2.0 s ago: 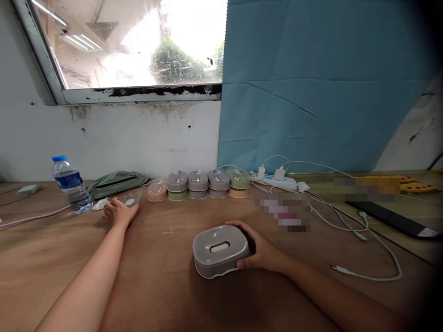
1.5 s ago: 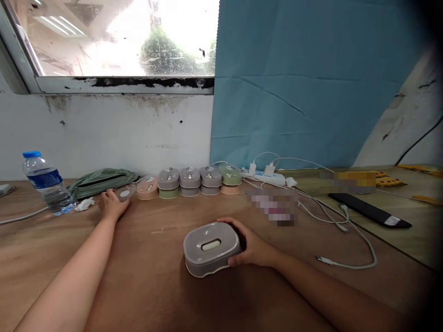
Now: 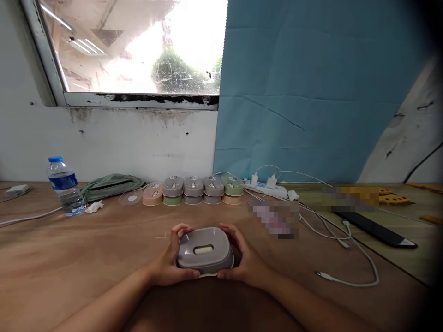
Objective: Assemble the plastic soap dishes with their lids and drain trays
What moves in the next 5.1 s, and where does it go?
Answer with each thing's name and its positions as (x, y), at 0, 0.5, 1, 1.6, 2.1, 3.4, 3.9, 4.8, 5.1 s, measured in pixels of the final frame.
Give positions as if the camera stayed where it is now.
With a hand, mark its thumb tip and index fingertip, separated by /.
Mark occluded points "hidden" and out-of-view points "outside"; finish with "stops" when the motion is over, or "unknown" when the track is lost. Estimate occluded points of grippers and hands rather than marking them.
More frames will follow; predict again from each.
gray slotted soap dish shell: (204, 251) (185, 228) (139, 215) (119, 220) (115, 218) hidden (114, 218) (114, 219) (109, 220)
left hand: (197, 275)/(189, 227) (176, 235)/(175, 221) (147, 221)/(130, 211) (130, 223)/(105, 219) (125, 218)/(102, 214) unknown
right hand: (221, 278)/(223, 226) (226, 280)/(224, 225) (226, 275)/(219, 231) (227, 274)/(219, 233) stops

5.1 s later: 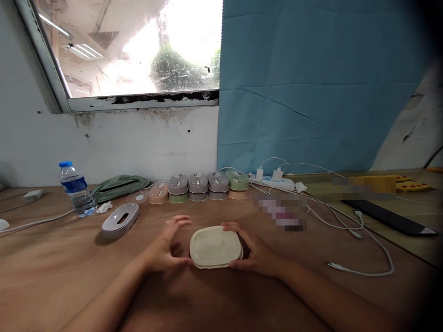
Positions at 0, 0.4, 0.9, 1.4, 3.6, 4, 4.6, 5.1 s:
cream drain tray: (215, 247) (177, 225) (146, 210) (149, 223) (151, 217) stops
clear plastic lid with white sticker: (159, 187) (159, 187) (159, 187) (159, 187) (157, 177) (174, 179) (225, 230) (195, 206)
pink slotted soap dish shell: (159, 194) (159, 194) (159, 194) (159, 194) (159, 180) (180, 183) (236, 238) (237, 238)
left hand: (189, 261)/(191, 224) (182, 236)/(174, 217) (140, 204)/(154, 202) (162, 228)/(157, 221) (162, 186)/(149, 174) (167, 192)/(164, 184) (217, 248)/(213, 225) (181, 210)/(190, 211)
right hand: (232, 268)/(224, 231) (230, 251)/(224, 228) (233, 245)/(227, 230) (233, 241)/(229, 234) (236, 244)/(231, 237) (233, 243)/(230, 220) (232, 245)/(222, 230) (241, 244)/(229, 235)

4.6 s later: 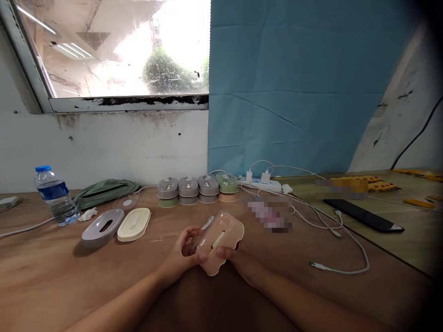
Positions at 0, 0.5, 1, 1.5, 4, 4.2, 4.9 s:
clear plastic lid with white sticker: (212, 234) (183, 211) (149, 204) (128, 200) stops
pink slotted soap dish shell: (221, 243) (222, 243) (221, 241) (222, 240) (101, 221) stops
left hand: (204, 254)/(201, 229) (168, 215)/(178, 216) unknown
right hand: (219, 250)/(209, 235) (227, 248)/(217, 240) (223, 248)/(216, 233) (224, 247)/(217, 239) unknown

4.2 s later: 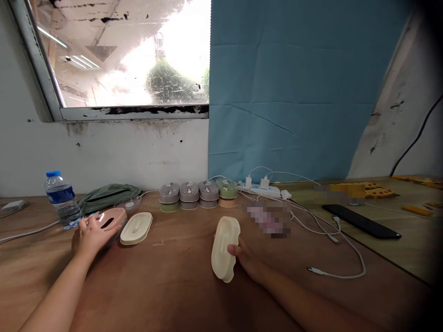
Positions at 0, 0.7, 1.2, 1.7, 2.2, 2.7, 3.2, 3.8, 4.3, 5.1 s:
cream drain tray: (226, 249) (225, 248) (226, 248) (226, 247) (226, 247) (222, 248) (213, 246) (137, 222) stops
right hand: (227, 244)/(217, 234) (227, 243)/(217, 235) (227, 243)/(218, 237) (228, 242)/(217, 234) (227, 242)/(217, 234) (225, 251)/(214, 235) (222, 251)/(212, 228) (219, 242)/(218, 225) (219, 247)/(213, 233) (223, 238)/(222, 235)

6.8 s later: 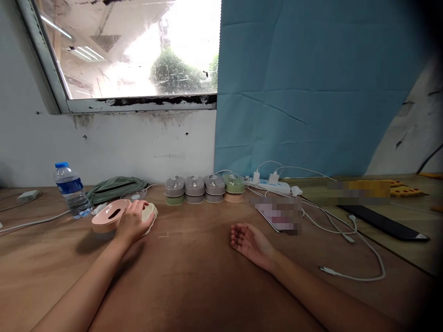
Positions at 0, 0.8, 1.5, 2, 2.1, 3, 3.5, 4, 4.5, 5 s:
clear plastic lid with white sticker: (174, 182) (172, 182) (182, 220) (184, 221) (192, 222) (233, 218) (231, 235) (144, 188) (139, 193) (137, 194)
gray slotted soap dish shell: (174, 189) (173, 189) (167, 193) (166, 205) (165, 207) (213, 252) stops
cream drain tray: hidden hidden (167, 193) (166, 205) (166, 207) (213, 252) stops
left hand: (155, 213)/(150, 206) (175, 190)/(159, 175) (171, 198)/(160, 187) (161, 217)/(155, 212) (159, 219)/(154, 215) (197, 252)/(204, 235) (219, 237)/(229, 239) (146, 191)/(147, 189) (138, 191)/(135, 192) unknown
right hand: (237, 226)/(237, 226) (240, 230)/(241, 229) (203, 231)/(206, 212) (189, 230)/(194, 207) (198, 230)/(204, 208) (254, 211)/(243, 223) (238, 213)/(236, 226) (242, 211)/(237, 223) stops

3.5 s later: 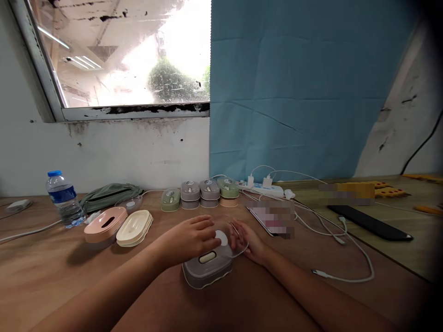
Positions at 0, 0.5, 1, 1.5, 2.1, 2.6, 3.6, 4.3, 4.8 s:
clear plastic lid with white sticker: (223, 241) (138, 195) (133, 201) (132, 201) stops
gray slotted soap dish shell: (207, 262) (207, 262) (207, 262) (207, 262) (207, 259) (207, 261) (209, 255) (234, 216) (234, 216)
cream drain tray: (208, 260) (208, 260) (208, 260) (208, 260) (207, 259) (207, 262) (212, 279) (199, 252) (192, 250)
left hand: (212, 244)/(221, 245) (140, 198)/(142, 197) (133, 198)/(129, 200) unknown
right hand: (232, 218)/(229, 232) (235, 216)/(231, 229) (237, 217)/(232, 229) (236, 217)/(232, 229) (227, 254)/(218, 229) (217, 287)/(210, 234) (218, 273)/(215, 233) (247, 213)/(227, 215) (246, 213)/(228, 218)

